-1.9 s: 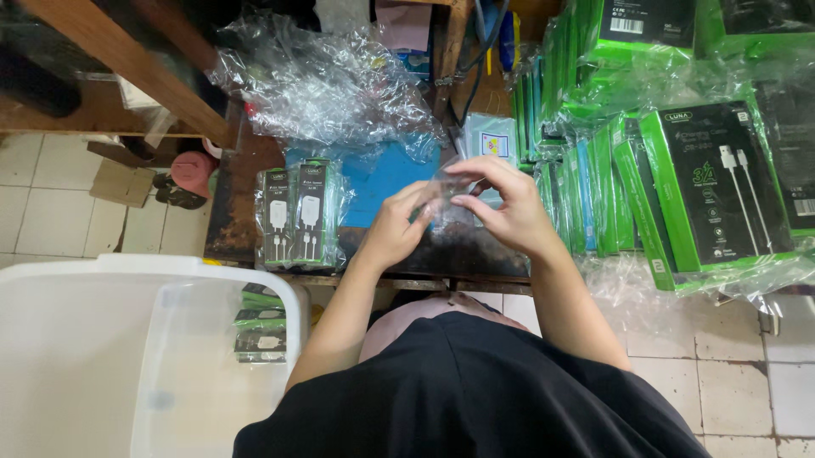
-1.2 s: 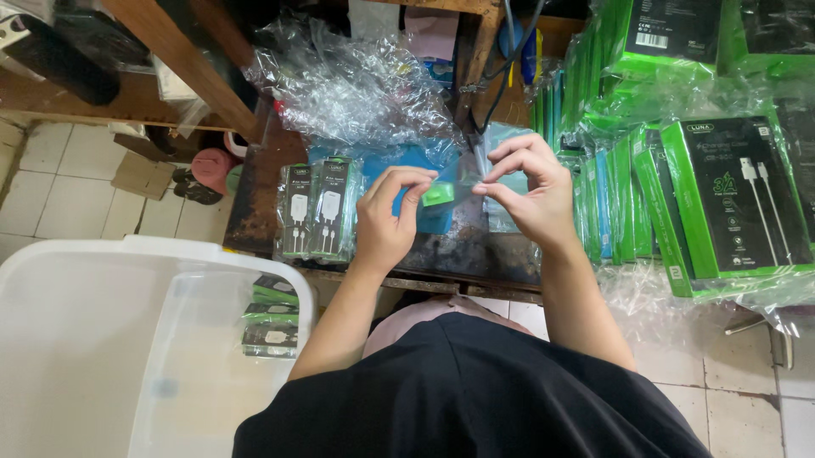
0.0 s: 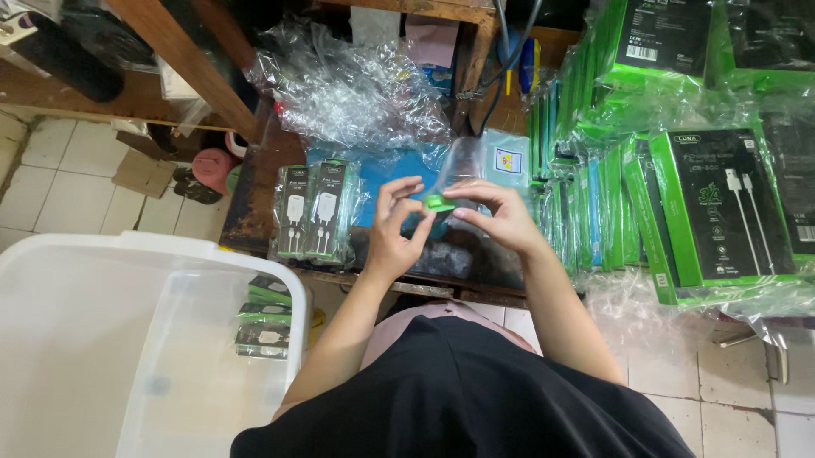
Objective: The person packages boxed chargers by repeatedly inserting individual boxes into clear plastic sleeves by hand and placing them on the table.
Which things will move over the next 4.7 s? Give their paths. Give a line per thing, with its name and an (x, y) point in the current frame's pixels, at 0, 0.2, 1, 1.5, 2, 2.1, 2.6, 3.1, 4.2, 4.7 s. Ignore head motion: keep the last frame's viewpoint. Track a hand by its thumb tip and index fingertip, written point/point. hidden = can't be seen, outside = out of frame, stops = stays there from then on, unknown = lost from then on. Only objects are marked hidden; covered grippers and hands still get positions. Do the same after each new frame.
green and black charger box in clear sleeve: (437, 207) (433, 210) (412, 205) (314, 213) (317, 210) (318, 209) (346, 199) stops
left hand: (433, 214)/(425, 211) (438, 219)/(435, 186) (411, 206)/(391, 189) (268, 194)/(262, 197) (291, 191)/(285, 194) (296, 194)/(286, 194) (304, 188)/(267, 169) (430, 198)/(424, 179) outside outside
right hand: (456, 217)/(447, 196) (454, 214)/(446, 187) (419, 208)/(422, 194) (337, 208)/(352, 180) (335, 221)/(343, 184) (336, 220)/(343, 184) (367, 230)/(380, 199) (430, 234)/(431, 218) outside outside

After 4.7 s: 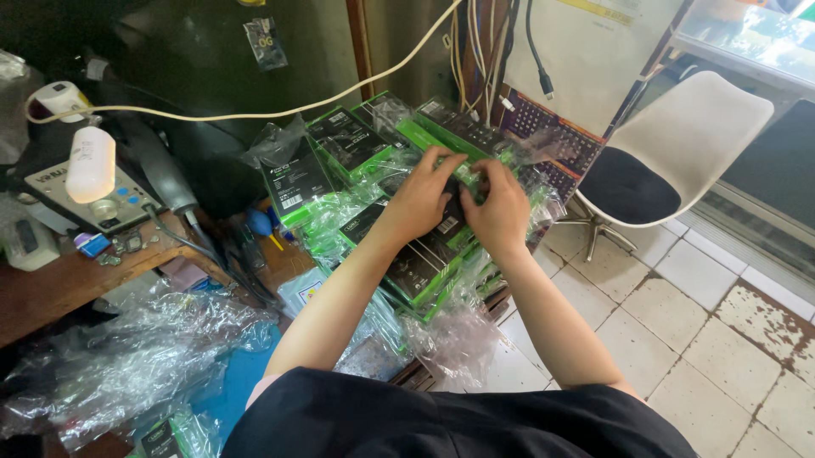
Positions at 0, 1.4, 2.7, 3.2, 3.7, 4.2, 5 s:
green and black charger box: (446, 140) (140, 404) (233, 402) (249, 405) (281, 349) (227, 343) (241, 340)
crinkled clear plastic wrapper: (497, 150) (70, 369) outside (180, 407) (129, 386) (99, 365) hidden
left hand: (446, 199)/(463, 155) (121, 423)/(119, 414) (259, 437)/(238, 425) (172, 395)/(170, 397) (122, 373)/(116, 377) (88, 355)/(79, 357) (169, 351)/(155, 350)
right hand: (464, 190)/(476, 170) (225, 437)/(221, 399) (230, 401)/(226, 388) (231, 401)/(225, 395) (264, 339)/(262, 339) (213, 335)/(211, 330) (234, 333)/(229, 321)

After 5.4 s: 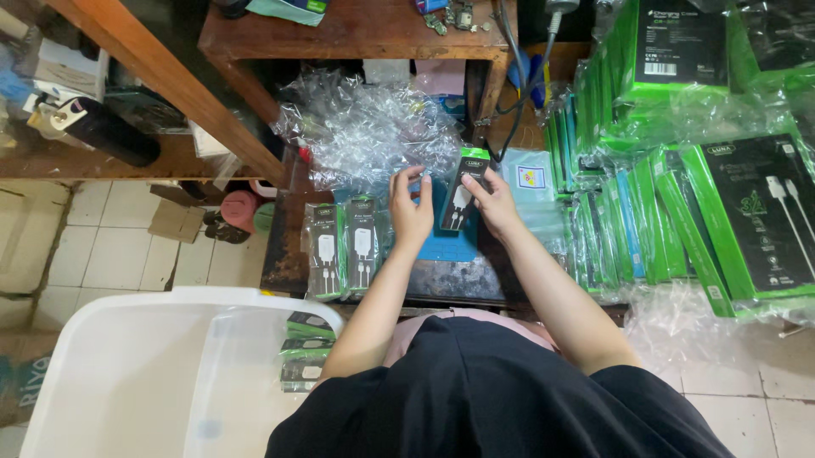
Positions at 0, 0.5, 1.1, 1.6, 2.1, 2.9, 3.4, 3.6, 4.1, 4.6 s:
green and black charger box: (463, 191) (510, 251) (578, 278) (560, 267) (549, 249) (535, 242) (536, 242) (548, 239) (543, 242) (537, 240)
clear plastic sleeve: hidden hidden (547, 235) (544, 213) (526, 217) (459, 210) (499, 234) (503, 243) (500, 242) (496, 236)
left hand: (427, 177)/(422, 168) (498, 223)/(493, 211) (548, 256)/(551, 237) (533, 205)/(540, 213) (511, 197)/(533, 193) (441, 207)/(437, 227) (509, 238)/(489, 184) (515, 246)/(516, 228) (497, 214)/(501, 210) (490, 212)/(491, 213)
right hand: (465, 180)/(463, 168) (510, 229)/(502, 225) (588, 251)/(581, 251) (561, 244)/(558, 243) (570, 222)/(550, 216) (557, 212)/(531, 212) (521, 235)/(516, 216) (529, 227)/(528, 208) (536, 221)/(531, 212) (532, 220)/(529, 211)

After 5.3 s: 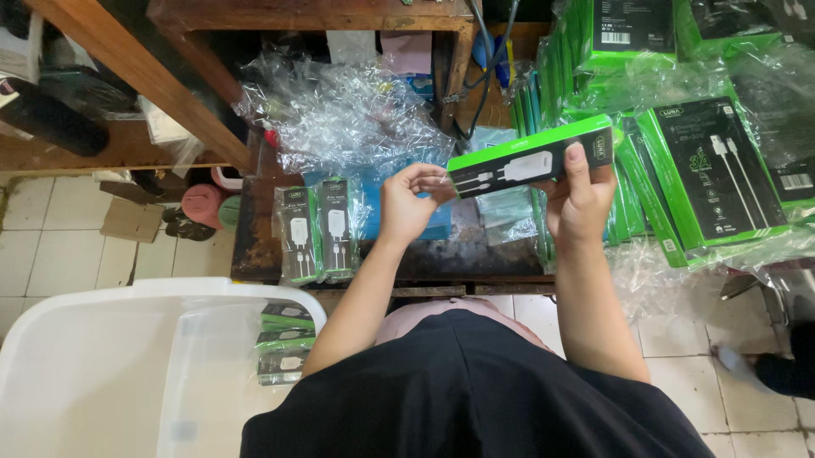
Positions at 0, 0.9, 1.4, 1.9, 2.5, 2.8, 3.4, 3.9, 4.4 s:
green and black charger box: (528, 160) (520, 165) (499, 176) (467, 205) (486, 179) (467, 213) (462, 221) (462, 221) (447, 240)
clear plastic sleeve: (436, 204) (435, 211) (439, 225) (439, 250) (463, 217) (461, 226) (456, 234) (463, 218) (456, 222)
left hand: (454, 190)/(444, 174) (449, 201)/(447, 176) (462, 216)/(461, 197) (468, 199)/(464, 178) (470, 218)/(467, 206) (473, 205)/(468, 188) (474, 211)/(472, 199) (471, 225)/(466, 215) (456, 253)/(450, 222)
right hand: (576, 148)/(572, 136) (562, 148)/(554, 141) (518, 158)/(563, 110) (473, 196)/(489, 144) (503, 158)/(514, 122) (478, 187)/(481, 152) (474, 190)/(475, 171) (477, 181)/(479, 172) (466, 194)/(473, 187)

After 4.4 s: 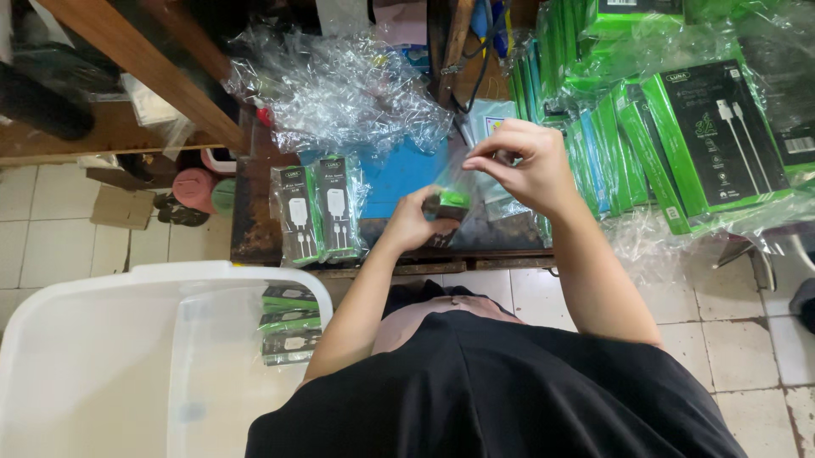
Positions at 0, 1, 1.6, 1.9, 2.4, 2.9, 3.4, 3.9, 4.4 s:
green and black charger box: (448, 214) (438, 204) (432, 207) (433, 209) (414, 210) (307, 221) (266, 217) (298, 188) (298, 188)
clear plastic sleeve: (458, 193) (445, 175) (434, 203) (431, 210) (414, 210) (307, 221) (266, 217) (298, 188) (298, 188)
left hand: (456, 228)/(451, 196) (415, 188)/(442, 181) (438, 226)/(409, 166) (428, 225)/(413, 204) (417, 226)/(411, 218) (294, 226)/(301, 237) (256, 219)/(251, 235) (328, 189)/(309, 182) (556, 184)/(553, 167)
right hand: (468, 164)/(476, 156) (464, 193)/(457, 172) (446, 220)/(442, 185) (442, 222)/(440, 196) (421, 207)/(422, 203) (304, 207)/(323, 227) (271, 216)/(285, 224) (364, 201)/(358, 191) (557, 220)/(558, 196)

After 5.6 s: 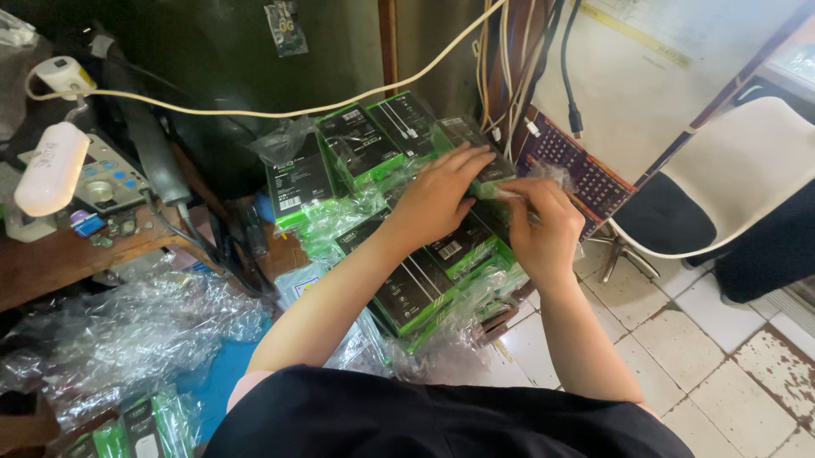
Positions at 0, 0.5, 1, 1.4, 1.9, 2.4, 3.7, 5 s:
green and black charger box: (478, 155) (399, 188) (172, 405) (138, 393) (116, 432) (212, 399) (217, 325) (285, 351)
crinkled clear plastic wrapper: (509, 172) (427, 159) (98, 310) (134, 382) (189, 423) (208, 457) (119, 351) hidden
left hand: (470, 207)/(490, 154) (375, 241)/(354, 203) (124, 425)/(78, 393) (161, 442)/(146, 424) (131, 438)/(130, 418) (234, 435)/(225, 418) (99, 347)/(104, 347) (261, 347)/(267, 341)
right hand: (513, 194)/(508, 183) (409, 269)/(506, 225) (245, 432)/(238, 399) outside/(186, 417) (217, 452)/(221, 434) (209, 419)/(208, 396) (211, 327)/(219, 320) (272, 339)/(274, 331)

